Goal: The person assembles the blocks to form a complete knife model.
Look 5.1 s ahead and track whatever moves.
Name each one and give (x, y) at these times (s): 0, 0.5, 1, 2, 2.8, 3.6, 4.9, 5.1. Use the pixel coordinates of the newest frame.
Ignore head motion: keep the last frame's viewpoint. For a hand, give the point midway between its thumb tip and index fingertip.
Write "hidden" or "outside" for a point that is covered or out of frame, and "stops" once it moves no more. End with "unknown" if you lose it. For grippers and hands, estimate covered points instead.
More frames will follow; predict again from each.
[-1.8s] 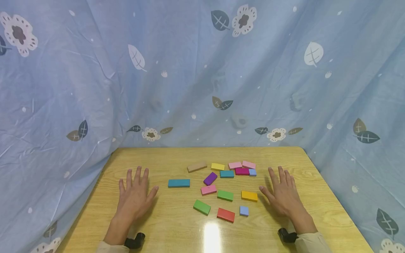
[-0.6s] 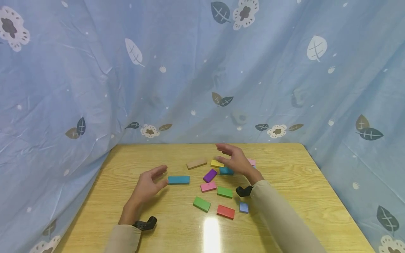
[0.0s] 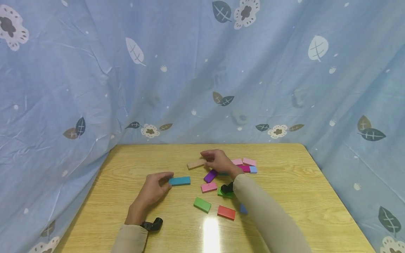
long teal block: (180, 181) (176, 180) (169, 178) (178, 182) stops
long natural wood block: (197, 164) (200, 161) (193, 175) (200, 179) stops
purple block: (210, 176) (210, 176) hidden hidden hidden hidden (227, 184) (227, 183)
left hand: (173, 181) (169, 180) (161, 178) (170, 181) stops
right hand: (204, 159) (207, 159) (202, 175) (206, 178) (205, 182) (205, 184) (234, 182) (234, 182)

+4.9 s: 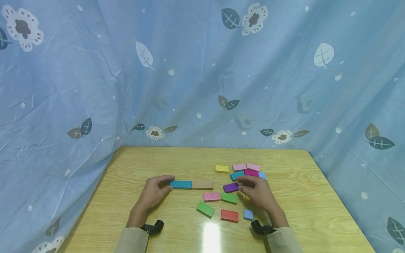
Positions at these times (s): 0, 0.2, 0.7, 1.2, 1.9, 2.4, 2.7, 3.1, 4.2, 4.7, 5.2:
purple block: (231, 188) (231, 187) (233, 188) (231, 184) (223, 185) stops
right hand: (238, 186) (238, 186) (239, 188) (237, 185) (227, 186) (225, 186) (224, 187) (225, 187) (225, 186) (242, 176) (247, 182)

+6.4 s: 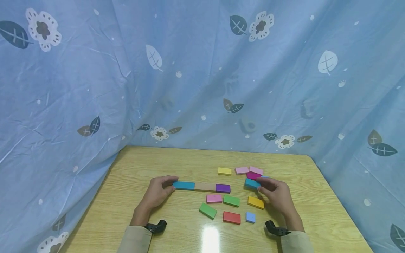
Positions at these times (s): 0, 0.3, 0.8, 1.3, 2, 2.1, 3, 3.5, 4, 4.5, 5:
short teal block: (252, 184) (245, 186) (239, 189) stops
right hand: (258, 185) (252, 187) (244, 190) (242, 190) (242, 190) (242, 190) (245, 187) (259, 179) stops

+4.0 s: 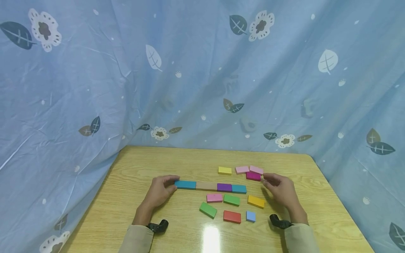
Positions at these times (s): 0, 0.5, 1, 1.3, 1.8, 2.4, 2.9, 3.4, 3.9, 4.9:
magenta block: (254, 176) (253, 177) (253, 179) (254, 179) (259, 185) (256, 189) stops
right hand: (264, 180) (261, 180) (261, 180) (261, 180) (266, 184) (262, 189) (259, 190) (259, 190) (259, 189) (231, 194)

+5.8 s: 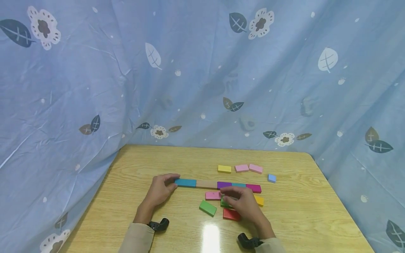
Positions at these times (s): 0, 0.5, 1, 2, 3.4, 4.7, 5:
bright pink block: (213, 195) (213, 196) (213, 198) (228, 193) stops
right hand: (222, 197) (218, 195) (217, 198) (232, 194) (231, 198) (234, 190) (236, 190)

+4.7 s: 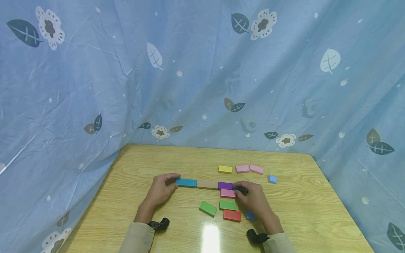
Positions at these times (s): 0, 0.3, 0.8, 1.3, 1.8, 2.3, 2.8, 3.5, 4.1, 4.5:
green block: (228, 205) (228, 205) (228, 205) (231, 205) (233, 206) (234, 207) (229, 199) (213, 193) stops
right hand: (235, 191) (236, 191) (235, 204) (237, 206) (239, 207) (239, 209) (235, 201) (217, 194) stops

